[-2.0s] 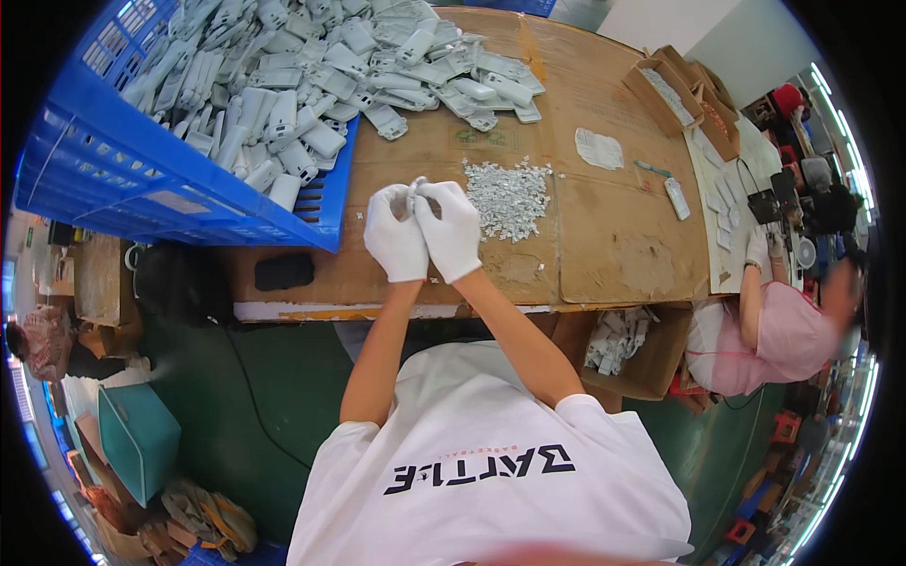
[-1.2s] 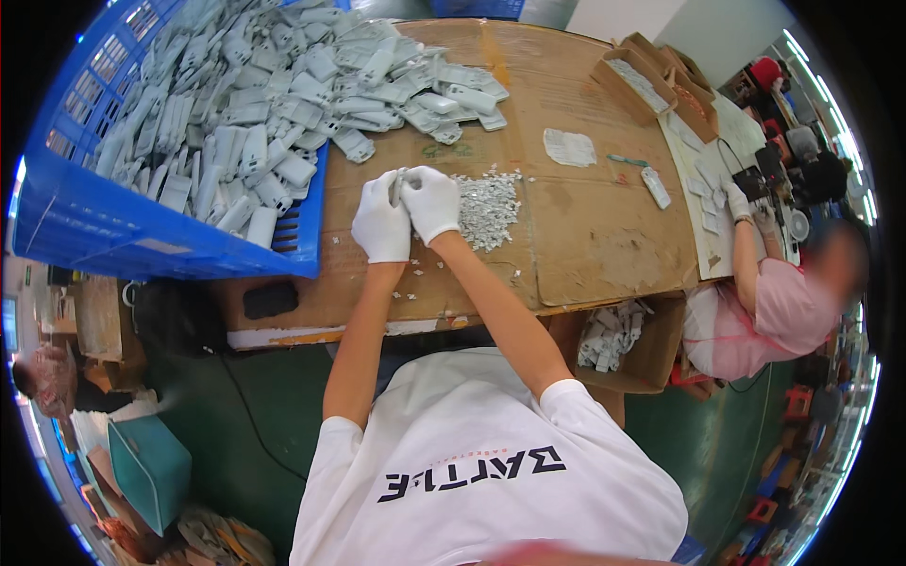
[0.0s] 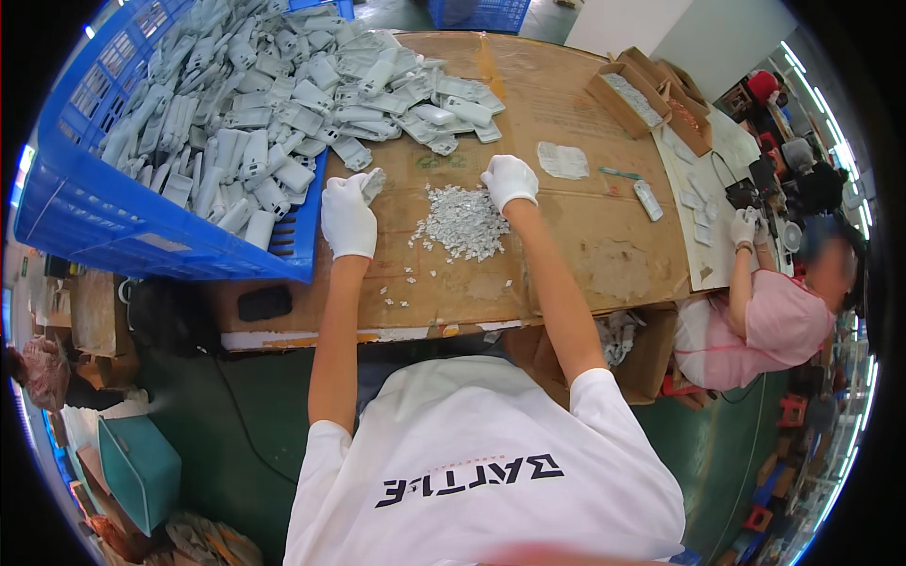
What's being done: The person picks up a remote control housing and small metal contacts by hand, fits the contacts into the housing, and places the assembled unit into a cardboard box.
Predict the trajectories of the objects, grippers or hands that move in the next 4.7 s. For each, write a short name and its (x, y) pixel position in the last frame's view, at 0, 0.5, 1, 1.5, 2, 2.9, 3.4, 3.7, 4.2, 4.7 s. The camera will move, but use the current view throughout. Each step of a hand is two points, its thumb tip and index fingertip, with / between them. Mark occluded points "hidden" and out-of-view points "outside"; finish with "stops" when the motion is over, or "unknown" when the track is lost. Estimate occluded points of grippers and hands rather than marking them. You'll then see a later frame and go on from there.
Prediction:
white remote control housing: (368, 185) (367, 191) (379, 197) (382, 201) (378, 202) (394, 221) (397, 226) (389, 220) (401, 248) (404, 253)
left hand: (356, 192)/(358, 182) (368, 200)/(356, 185) (399, 195)/(383, 189) (385, 204)/(376, 197) (382, 201)/(375, 197) (395, 220)/(390, 207) (384, 229)/(380, 237) (370, 216)/(363, 196) (384, 236)/(388, 223) (390, 242)/(393, 230)
right hand: (486, 175)/(493, 175) (484, 174)/(483, 171) (393, 194)/(393, 186) (387, 195)/(392, 194) (388, 193)/(391, 193) (417, 216)/(403, 207) (400, 214)/(398, 212) (411, 209)/(410, 198) (411, 229)/(406, 223) (421, 238)/(410, 227)

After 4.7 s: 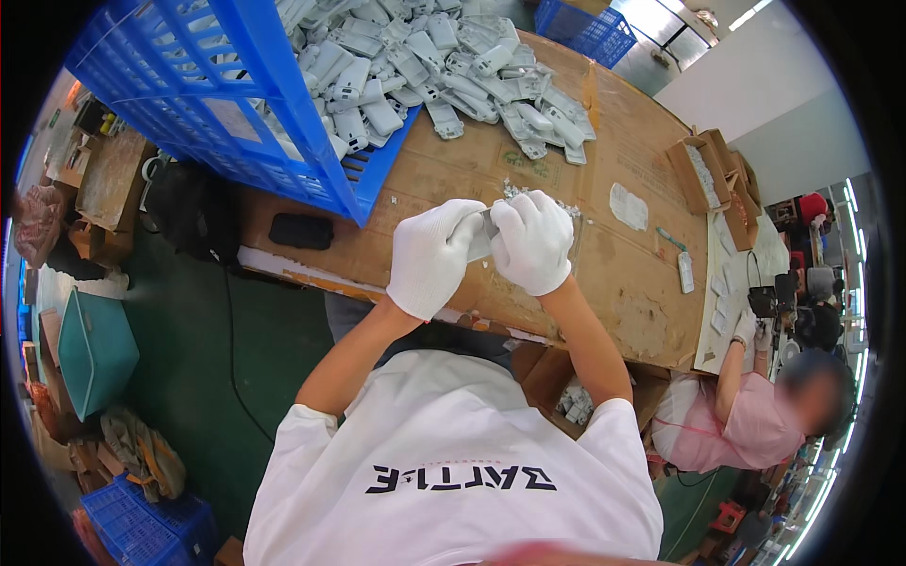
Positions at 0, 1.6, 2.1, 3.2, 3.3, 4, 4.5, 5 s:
white remote control housing: (480, 235) (501, 230) (467, 226) (470, 232) stops
left hand: (472, 219)/(478, 209) (492, 218)/(492, 215) (449, 219)/(452, 214) (453, 235)/(451, 223) (459, 240)/(462, 228) (471, 250)/(477, 224) (470, 243)/(476, 225) (466, 243)/(471, 229)
right hand: (500, 227)/(498, 213) (517, 230)/(513, 228) (485, 229)/(473, 217) (476, 236)/(472, 221) (472, 238)/(468, 218) (475, 248)/(479, 215) (472, 246)/(473, 216) (467, 246)/(468, 215)

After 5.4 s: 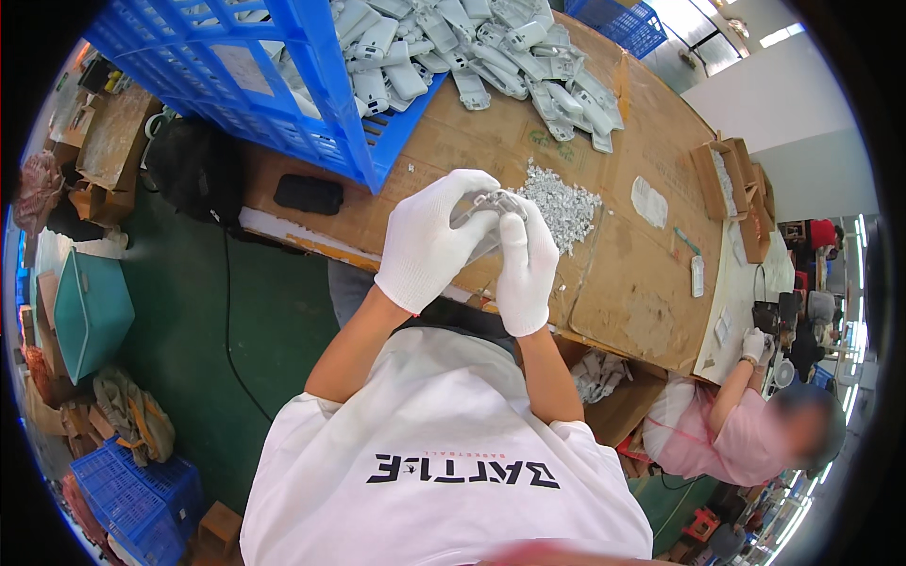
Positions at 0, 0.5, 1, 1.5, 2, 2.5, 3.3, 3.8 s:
white remote control housing: (488, 222) (492, 229) (499, 231) (496, 225) (499, 217) (516, 218) (581, 218) (684, 252)
left hand: (485, 212)/(480, 180) (478, 214)/(479, 197) (477, 216)/(476, 202) (482, 214)/(478, 201) (478, 210)/(473, 201) (487, 219)/(485, 207) (520, 210)/(518, 182) (492, 120)/(484, 93)
right hand: (511, 216)/(495, 197) (501, 230)/(499, 201) (500, 223)/(495, 207) (498, 219)/(498, 205) (495, 220)/(492, 202) (501, 219)/(498, 209) (537, 240)/(539, 242) (668, 265)/(661, 266)

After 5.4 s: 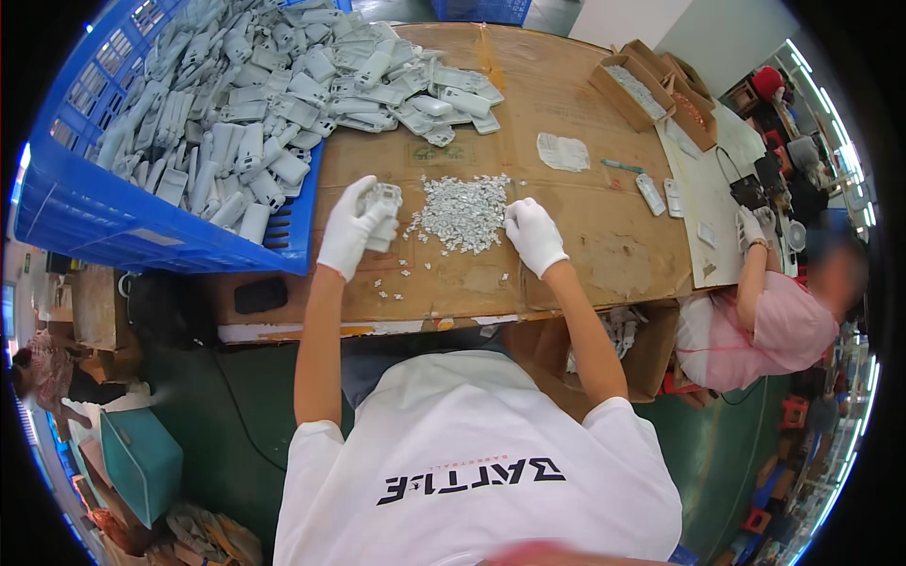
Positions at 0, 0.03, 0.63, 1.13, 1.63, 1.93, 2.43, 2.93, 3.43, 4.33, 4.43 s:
white remote control housing: (382, 216) (386, 223) (450, 239) (452, 240) (457, 248) (453, 243) (454, 251) (459, 248) (474, 239) (668, 202) (672, 205)
left hand: (384, 205)/(376, 184) (391, 211)/(381, 182) (447, 242)/(434, 206) (454, 243)/(448, 221) (459, 252)/(458, 227) (457, 248)/(452, 222) (457, 259)/(455, 230) (463, 256)/(457, 228) (465, 248)/(462, 222) (473, 251)/(479, 231) (448, 256)/(457, 242)
right hand: (507, 217)/(511, 217) (508, 217)/(511, 217) (468, 229)/(465, 216) (463, 223)/(465, 216) (461, 239)/(472, 235) (456, 234)/(460, 227) (458, 238)/(457, 229) (468, 243)/(464, 227) (471, 244)/(478, 223) (653, 217)/(652, 215) (681, 227)/(680, 223)

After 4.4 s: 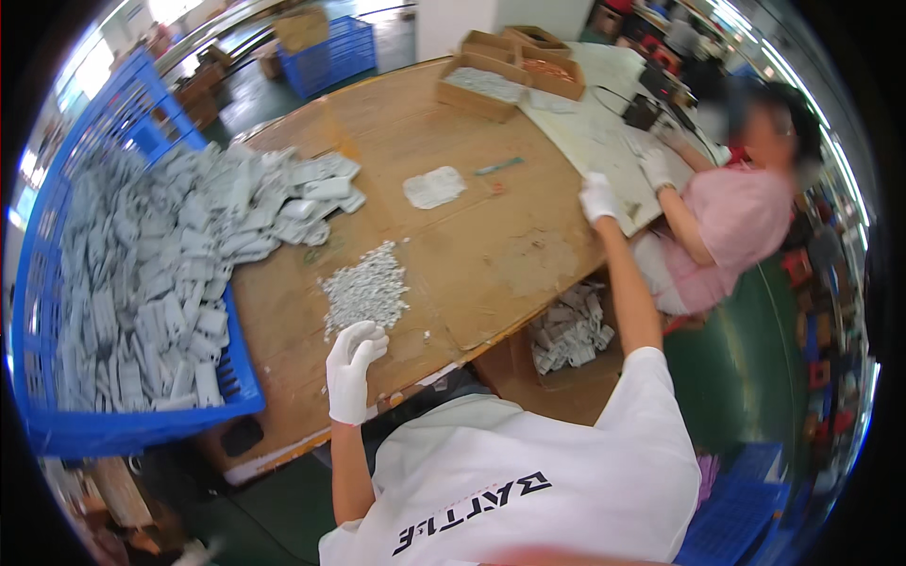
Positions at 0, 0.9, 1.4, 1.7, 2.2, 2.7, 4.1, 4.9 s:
white remote control housing: (564, 175) (607, 173) stops
white remote control housing: hidden (306, 224) (258, 283) (307, 312) (344, 320) (359, 318) (380, 320) (404, 280)
left hand: (366, 341)/(370, 324) (315, 222)/(299, 221) (265, 286)/(261, 287) (318, 320)/(291, 303) (351, 323)/(338, 309) (354, 322)/(348, 313) (375, 324)/(374, 317) (397, 281)/(401, 284)
right hand: (588, 186)/(586, 182) (394, 248)/(400, 246) (408, 245)/(408, 244) (431, 231)/(433, 231) (346, 308)/(341, 301) (354, 304)/(352, 299) (388, 313)/(375, 305) (413, 318)/(408, 298)

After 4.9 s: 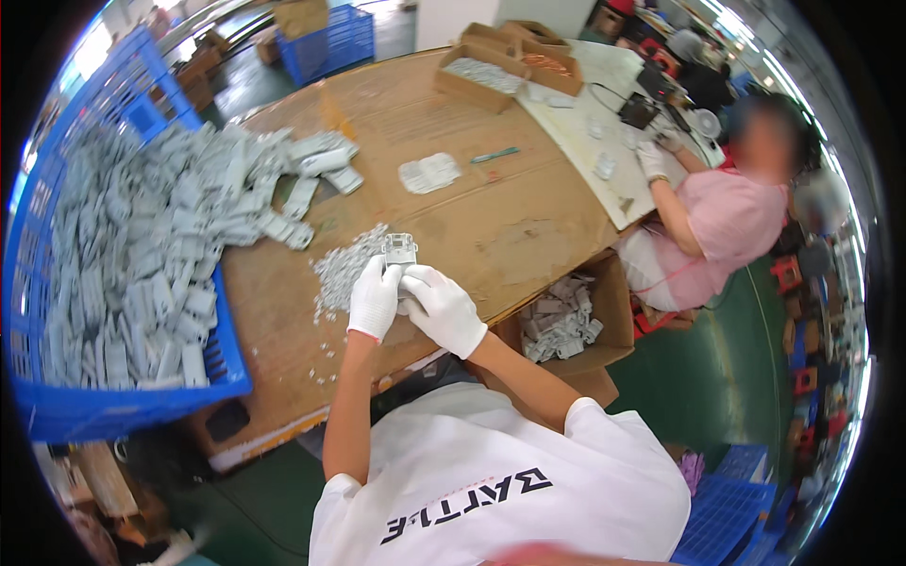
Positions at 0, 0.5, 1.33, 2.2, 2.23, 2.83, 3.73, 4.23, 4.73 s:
white remote control housing: (401, 263) (561, 168) (583, 157) stops
white remote control housing: (278, 225) (286, 215) (270, 256) (265, 311) (265, 314) (284, 307) (323, 309) (334, 316) (336, 325)
white remote control housing: (297, 235) hidden hidden (276, 287) (275, 288) (253, 307) stops
left hand: (393, 265)/(396, 268) (319, 221)/(307, 207) (268, 262)/(266, 252) (261, 308)/(262, 309) (261, 310)/(261, 303) (309, 294)/(270, 269) (346, 295)/(331, 291) (346, 309)/(332, 297) (341, 308)/(334, 302)
right hand: (407, 303)/(403, 282) (556, 174)/(558, 176) (376, 234)/(383, 230) (405, 232)/(407, 229) (407, 231)/(409, 230) (333, 295)/(328, 289) (333, 284)/(334, 274) (346, 296)/(337, 284) (347, 305)/(332, 290)

